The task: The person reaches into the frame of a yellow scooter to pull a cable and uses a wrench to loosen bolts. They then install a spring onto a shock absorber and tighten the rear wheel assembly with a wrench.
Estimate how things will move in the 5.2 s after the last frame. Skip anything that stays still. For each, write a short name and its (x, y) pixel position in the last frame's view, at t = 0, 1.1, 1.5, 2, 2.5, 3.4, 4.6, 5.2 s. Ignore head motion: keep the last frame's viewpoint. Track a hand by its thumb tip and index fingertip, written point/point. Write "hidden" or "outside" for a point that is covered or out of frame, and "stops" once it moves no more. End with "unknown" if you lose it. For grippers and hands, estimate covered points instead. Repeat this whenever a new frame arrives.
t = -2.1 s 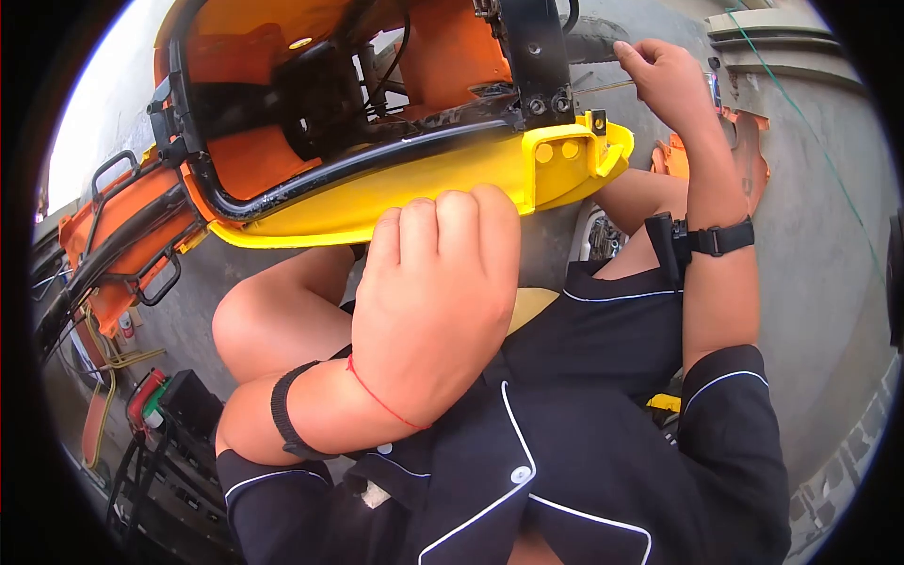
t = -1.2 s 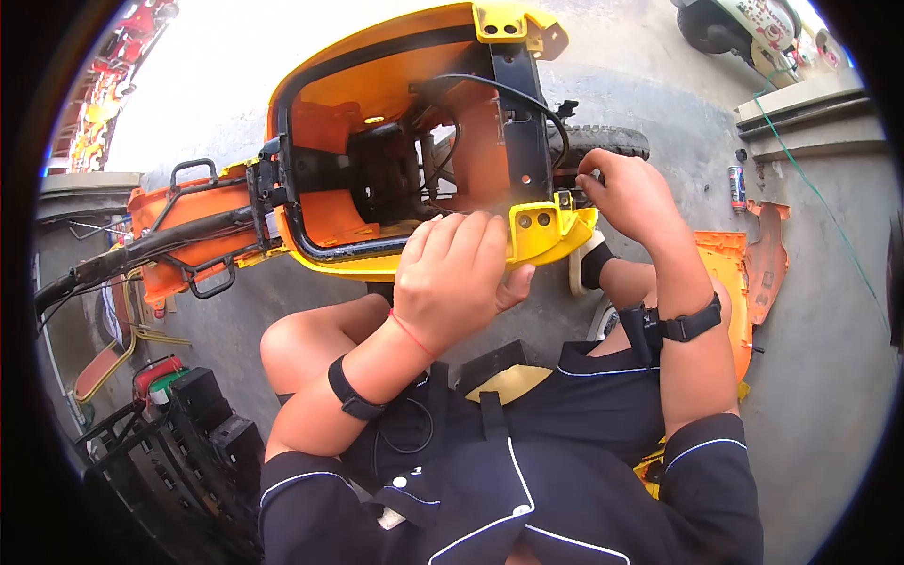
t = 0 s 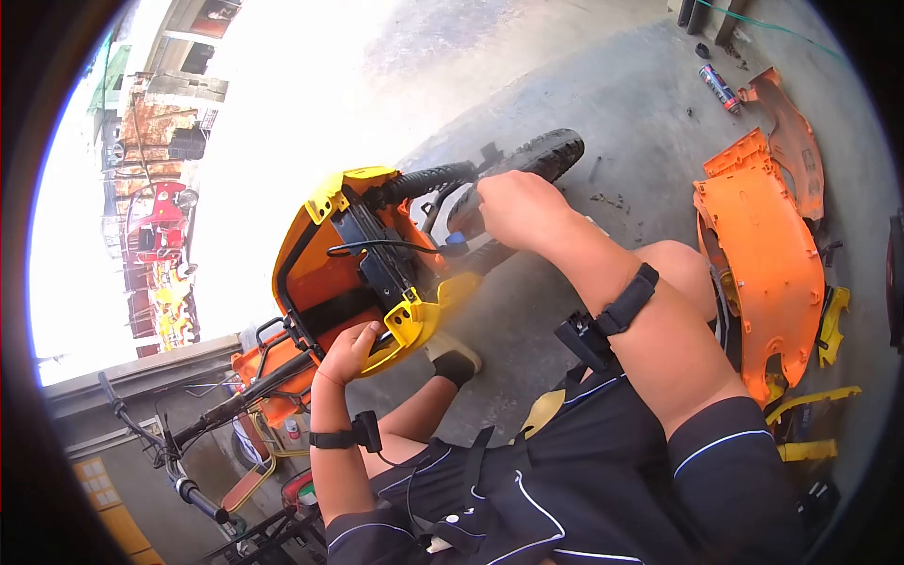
metal wrench: (475, 189) (412, 192) (401, 176) (398, 177) (403, 173) (398, 170) hidden hidden
left hand: (375, 325)/(382, 333) (375, 322)/(377, 315) (373, 319)/(376, 311) stops
right hand: (492, 213)/(496, 213) (419, 185)/(425, 189) (395, 158)/(406, 177) (385, 141)/(397, 168) (408, 126)/(408, 157) (387, 184)/(394, 179) (407, 192)/(412, 188) (394, 175)/(396, 170)

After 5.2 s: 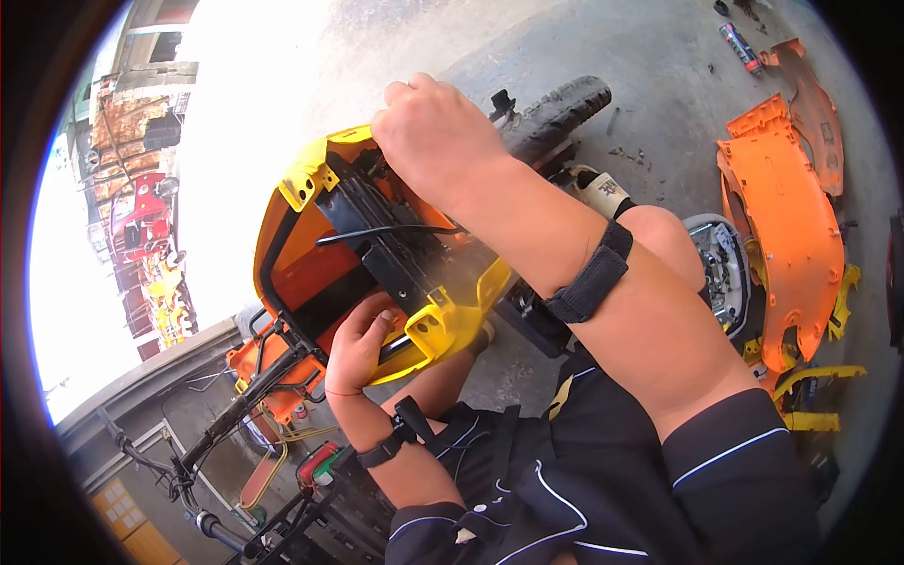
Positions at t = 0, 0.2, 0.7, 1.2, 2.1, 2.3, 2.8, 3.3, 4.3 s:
yellow and orange scooter: (333, 275) (334, 277) (331, 277) (331, 280) (330, 279) (330, 278) (329, 278) (321, 288) (310, 272)
metal wrench: hidden hidden hidden hidden (415, 132) (412, 130) (401, 148) (403, 158) (412, 140)
left hand: (386, 314)/(390, 300) (385, 314)/(390, 301) (386, 314)/(391, 302) (388, 315)/(392, 299) (389, 315)/(392, 298) (389, 315)/(392, 298) (383, 318)/(386, 304) (379, 327)/(384, 320) (374, 258)/(368, 235)
right hand: (399, 135)/(399, 128) (397, 133)/(396, 133) (387, 139)/(382, 134) (391, 150)/(380, 137) (439, 82)/(433, 75) (449, 66)/(430, 71) (462, 75)/(448, 93) (469, 79)/(454, 100) (471, 76)/(456, 87)

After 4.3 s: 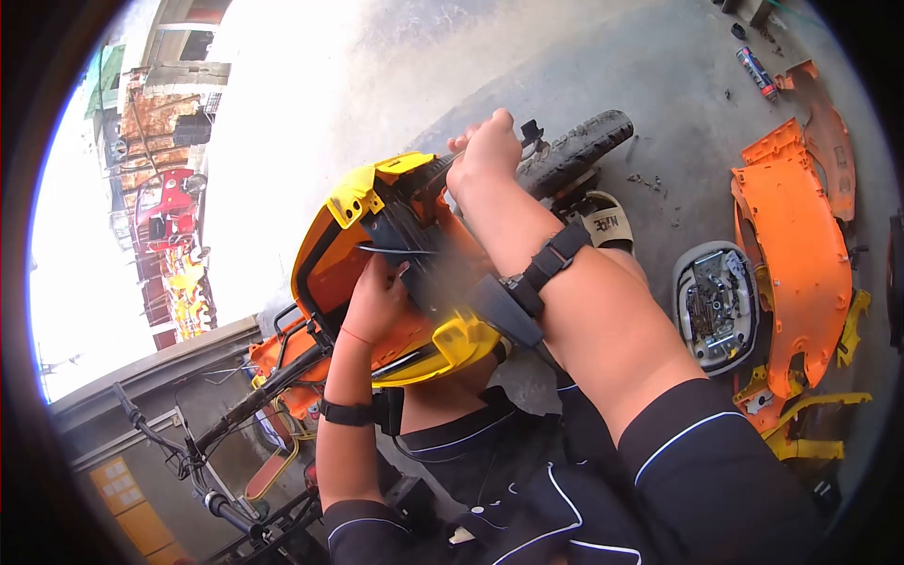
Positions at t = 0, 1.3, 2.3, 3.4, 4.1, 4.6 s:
yellow and orange scooter: (346, 280) (334, 266) (323, 278) (320, 314) (352, 289) (464, 328)
metal wrench: (445, 168) (453, 152) (440, 173) (445, 174) (453, 170) (696, 96)
left hand: (405, 272)/(401, 250) (454, 255)/(471, 245) (462, 244)/(475, 235) (450, 240)/(454, 240) (445, 234)/(456, 237) (451, 224)/(463, 232)
right hand: (499, 112)/(485, 122) (477, 78)/(433, 96) (487, 105)/(492, 131) (489, 111)/(496, 134) (484, 103)/(473, 109) (738, 21)/(705, 26)

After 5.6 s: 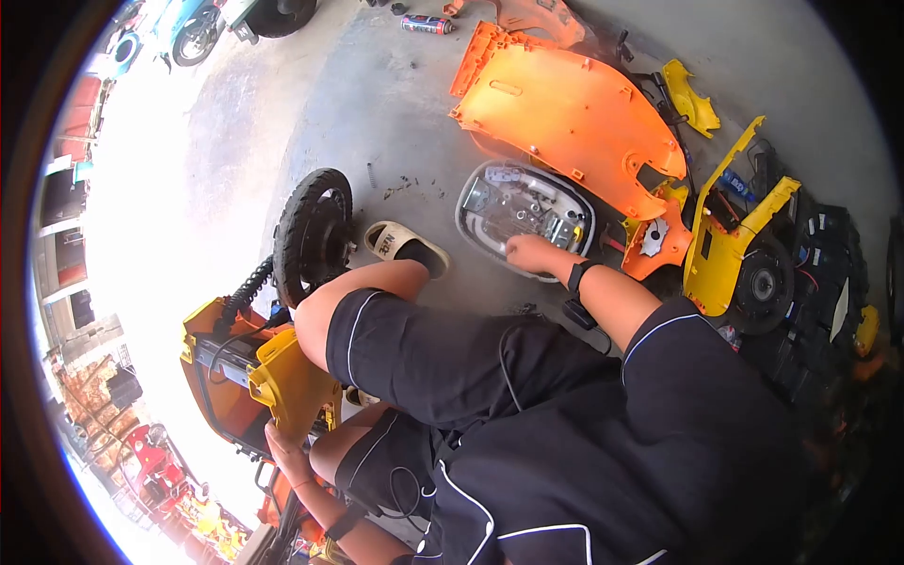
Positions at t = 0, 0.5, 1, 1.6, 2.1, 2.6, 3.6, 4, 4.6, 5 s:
yellow and orange scooter: (261, 388) (262, 399) (265, 397) (257, 436) (264, 463) (268, 474) (268, 473) (258, 480) (254, 492) (250, 479)
left hand: (272, 423)/(276, 418) (279, 424)/(275, 421) (281, 419)/(276, 419) (287, 418)/(275, 424) (288, 420)/(278, 426) (285, 425)/(278, 431) (285, 422)/(284, 431) (280, 453)/(262, 443) outside outside
right hand: (511, 257)/(509, 255) (535, 245)/(534, 238) (497, 234)/(498, 226) (449, 224)/(462, 219) (288, 426)/(305, 423) (321, 397)/(329, 382) (308, 365)/(312, 357) (314, 367)/(315, 361) (314, 397)/(318, 385) (303, 399)/(309, 385)

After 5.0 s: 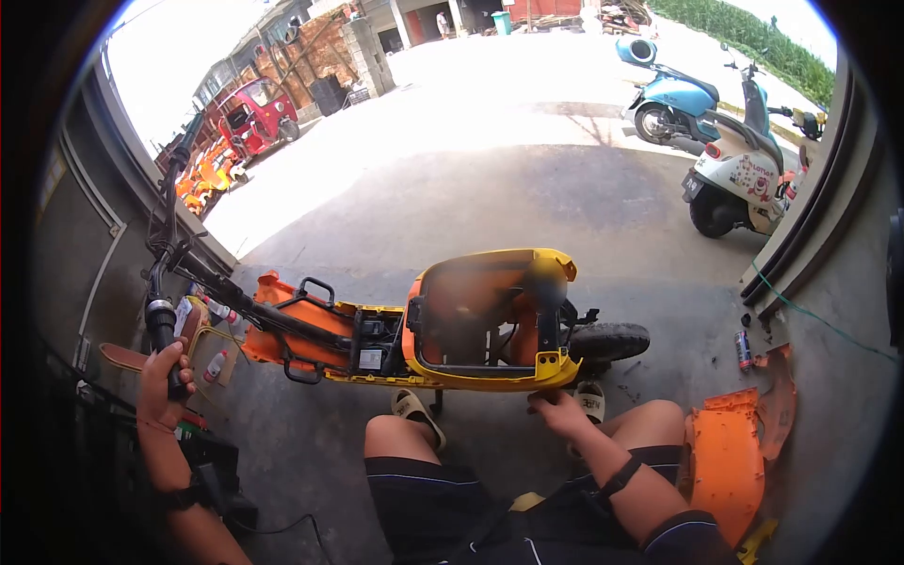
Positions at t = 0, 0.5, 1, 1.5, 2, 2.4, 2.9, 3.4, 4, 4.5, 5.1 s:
yellow and orange scooter: (424, 336) (427, 333) (433, 328) (440, 331) (435, 341) (453, 359) (454, 353) (456, 348) (403, 328) stops
left hand: (172, 341)/(178, 338) (125, 359)/(115, 344) (125, 356)/(114, 339) (115, 331)/(110, 318) (122, 303)/(115, 290) (138, 307)/(120, 301) (133, 299)/(122, 305) (152, 292)/(129, 298) (155, 290)/(136, 293) (141, 290)/(124, 290) (117, 301)/(112, 291)
right hand: (532, 396)/(531, 394) (541, 386)/(527, 400) (542, 380)/(530, 397) (536, 372)/(522, 384) (534, 375)/(529, 384) (535, 377)/(580, 365) (528, 382)/(572, 365) (532, 400)/(563, 365) (515, 416)/(512, 411) (482, 426)/(479, 426) (447, 428)/(446, 428)

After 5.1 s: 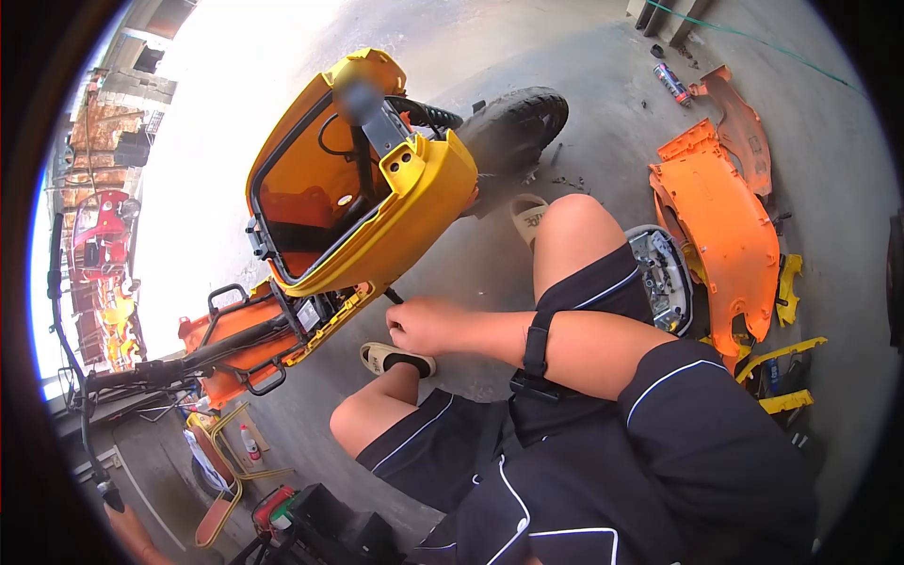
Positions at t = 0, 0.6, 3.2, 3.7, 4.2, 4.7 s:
yellow and orange scooter: (318, 261) (328, 266) hidden (233, 372) (245, 359) (256, 340)
right hand: (398, 333)/(400, 332) (382, 376)/(388, 364) (335, 400)/(341, 380) (342, 393)/(346, 373) (345, 393)/(348, 373) (347, 388)/(351, 368)

